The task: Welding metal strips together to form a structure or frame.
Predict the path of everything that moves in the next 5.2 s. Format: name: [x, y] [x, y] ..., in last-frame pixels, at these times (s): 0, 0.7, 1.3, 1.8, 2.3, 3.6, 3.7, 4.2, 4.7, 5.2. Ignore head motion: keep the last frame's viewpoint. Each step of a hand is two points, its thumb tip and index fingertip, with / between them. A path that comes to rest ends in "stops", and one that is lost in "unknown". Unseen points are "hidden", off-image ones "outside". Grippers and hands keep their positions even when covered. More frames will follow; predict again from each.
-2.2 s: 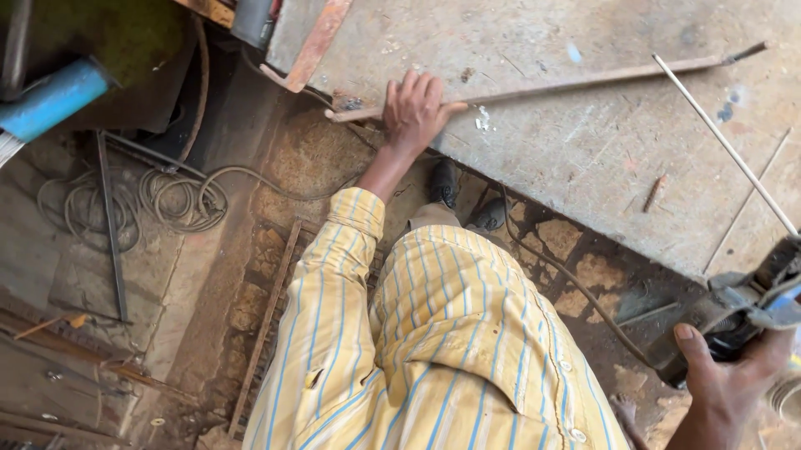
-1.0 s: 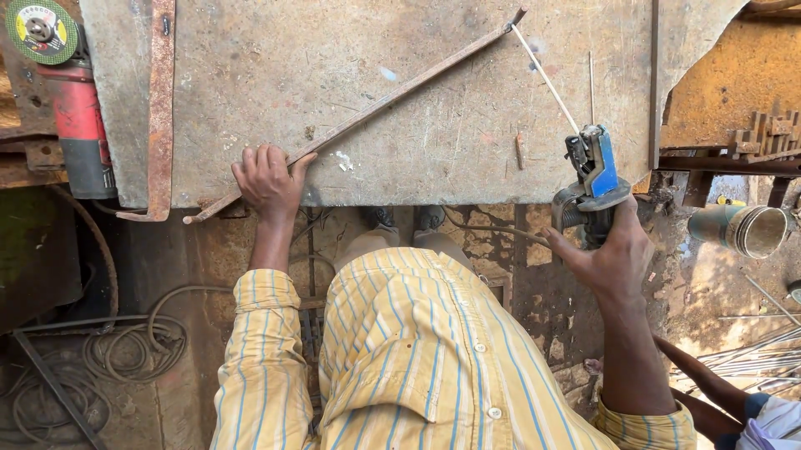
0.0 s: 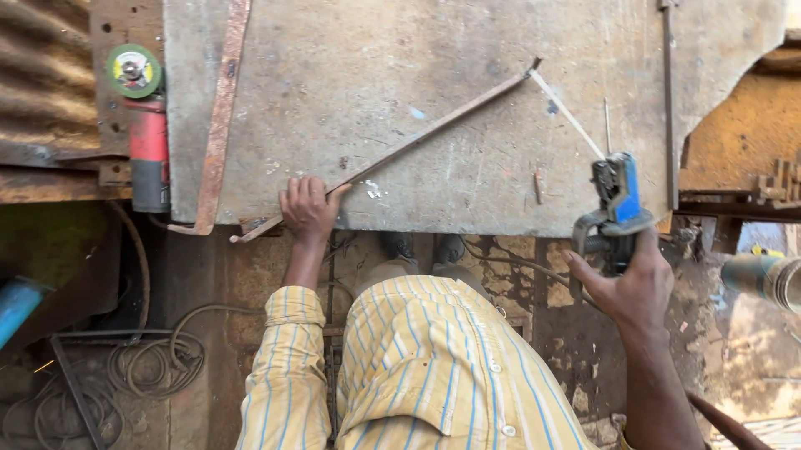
blue and black welding electrode holder with rod: [618, 219] [613, 216] [587, 218] [597, 217] [600, 213] [600, 209] [601, 209] [606, 204] [687, 215] [655, 166]
left hand: [347, 186]/[319, 189] [347, 184]/[318, 189] [345, 182]/[316, 186] [344, 182]/[315, 186] [344, 182]/[315, 187] [342, 183]/[314, 190] [342, 183]/[314, 190] [339, 183]/[310, 189] [356, 187]/[328, 190] [371, 158]/[348, 163]
right hand: [573, 255]/[625, 221] [567, 254]/[621, 220] [548, 260]/[612, 211] [551, 257]/[615, 214] [552, 252]/[611, 217] [555, 249]/[612, 211] [555, 248]/[613, 209] [558, 245]/[613, 208] [664, 220]/[692, 198] [689, 148]/[674, 143]

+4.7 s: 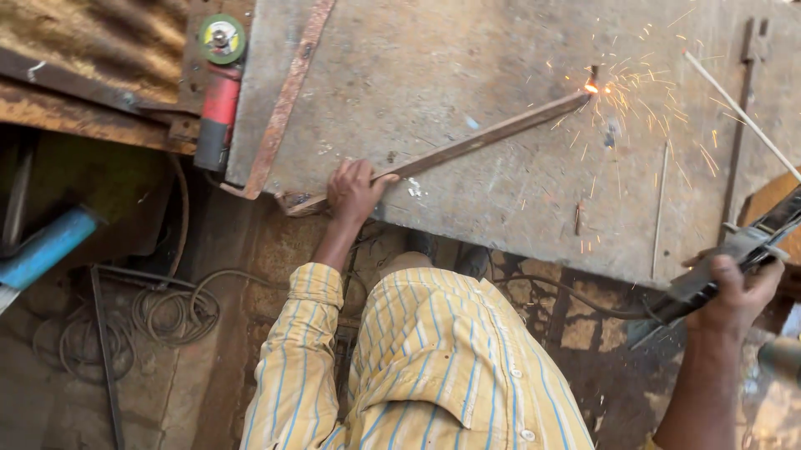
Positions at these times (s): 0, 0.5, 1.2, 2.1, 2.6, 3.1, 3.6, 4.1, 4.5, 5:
dark brown flat metal strip: [444, 153] [445, 141] [493, 111] stops
rusty reddish flat metal strip: [298, 72] [298, 72] hidden [420, 126] [431, 198] [433, 200] [434, 202] [439, 203] [436, 201] [449, 197]
blue and black welding electrode holder with rod: [738, 256] [703, 207] [716, 185] [735, 213] stops
short rusty metal pin: [578, 219] [578, 219] [578, 219] [578, 219] [637, 259] [631, 243] [606, 204] [588, 196] [586, 196] [597, 196]
left hand: [397, 177]/[369, 176] [417, 152]/[393, 152] unknown
right hand: [708, 261]/[743, 244] [745, 195]/[730, 188] [746, 198]/[781, 198] [615, 226]/[623, 216] [654, 261]/[660, 255] [662, 243]/[671, 237] [590, 199]/[589, 191] [570, 185]/[568, 179] [571, 186]/[568, 181] [578, 182]/[580, 184]

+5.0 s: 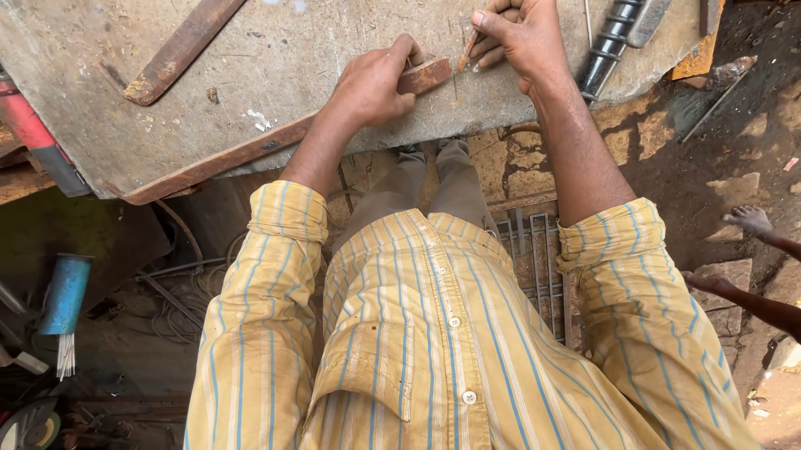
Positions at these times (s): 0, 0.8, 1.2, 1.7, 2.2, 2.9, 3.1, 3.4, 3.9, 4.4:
left hand: [410, 102]/[411, 58] [422, 88]/[430, 63] [424, 90]/[431, 64] [425, 92]/[433, 66] [427, 91]/[435, 67] [430, 90]/[436, 66] stops
right hand: [476, 17]/[482, 17] [476, 16]/[468, 10] [463, 22]/[455, 17] [463, 22]/[456, 20] [465, 30]/[460, 22] [466, 36]/[462, 25] [466, 34]/[462, 24] [464, 38]/[460, 28] [471, 32]/[470, 27] [494, 60]/[487, 53]

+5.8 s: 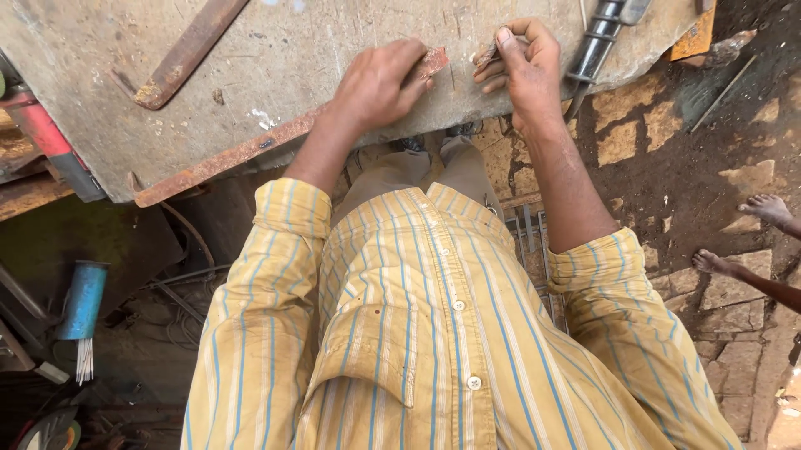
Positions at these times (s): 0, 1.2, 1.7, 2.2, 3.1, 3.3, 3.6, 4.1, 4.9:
rusty reddish flat metal strip: [294, 127] [291, 124] [292, 125] [297, 122] [269, 210] [267, 206] [276, 190] [279, 182] [287, 172]
short rusty metal pin: [488, 55] [470, 99] [473, 101] [475, 100] [465, 217] [472, 212] [472, 164] [470, 149] [478, 132]
left hand: [429, 80]/[418, 64] [446, 82]/[443, 87] [448, 84]/[442, 87] [452, 89]/[445, 88] [399, 225]/[395, 219] [410, 232]/[401, 225] [429, 209]/[425, 189] [419, 186]/[416, 165] [434, 175]/[438, 155]
right hand: [501, 34]/[498, 30] [472, 110]/[477, 96] [474, 113]/[478, 99] [477, 116]/[481, 101] [468, 215]/[477, 203] [477, 220]/[486, 206] [464, 176]/[467, 175] [480, 171]/[480, 146] [486, 145]/[492, 99]

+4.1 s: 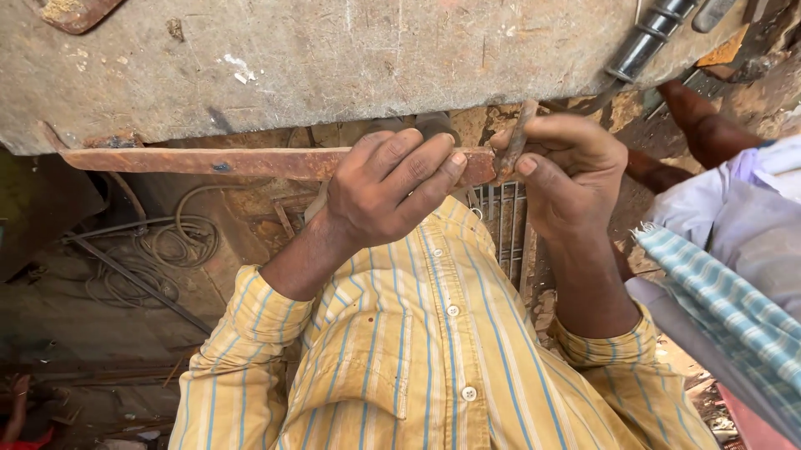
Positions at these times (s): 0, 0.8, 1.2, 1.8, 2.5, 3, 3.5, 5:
rusty reddish flat metal strip: [285, 164] [289, 150] [289, 137] [285, 118] [289, 101] [476, 66] [433, 88] [281, 72]
short rusty metal pin: [517, 138] [521, 116] [516, 91] [503, 60] [496, 32] [500, 29] [496, 33] [512, 10]
left hand: [456, 177]/[460, 154] [466, 163]/[475, 142] [470, 133]/[475, 117] [468, 103]/[473, 75] [464, 88]/[468, 52] [480, 88]/[477, 55] [488, 37]/[486, 11] [291, 92]/[303, 64]
right hand: [525, 164]/[531, 136] [530, 134]/[542, 79] [518, 107]/[525, 62] [508, 71]/[510, 49] [502, 52]/[504, 28] [509, 44]/[512, 28] [512, 44]/[508, 32] [519, 18]/outside

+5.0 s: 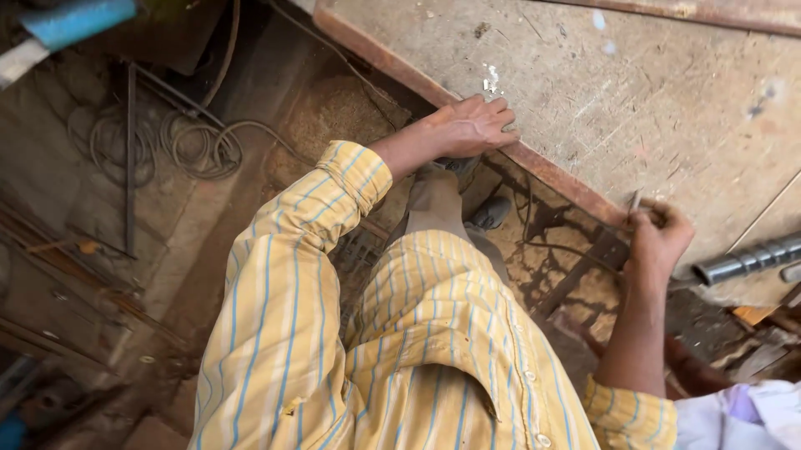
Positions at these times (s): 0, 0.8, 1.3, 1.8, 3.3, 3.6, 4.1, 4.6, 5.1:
rusty reddish flat metal strip: [469, 119] [375, 78] [376, 91] [369, 69] [372, 178] stops
short rusty metal pin: [635, 206] hidden hidden [420, 218] [374, 231] [375, 231] [373, 229] [379, 232] [397, 230]
left hand: [492, 138]/[513, 133] [344, 101]/[332, 89] [369, 145]/[369, 153] [349, 185]/[349, 178] [359, 229]/[365, 225] [361, 229]/[366, 226] [359, 229]/[364, 224] [364, 232]/[370, 229] [409, 236]/[419, 243]
right hand: [635, 213]/[643, 200] [404, 218]/[401, 208] [374, 222]/[371, 210] [428, 214]/[429, 213] [385, 233]/[387, 223] [387, 234]/[388, 223] [383, 231]/[385, 222] [392, 236]/[392, 225] [398, 227]/[396, 222]

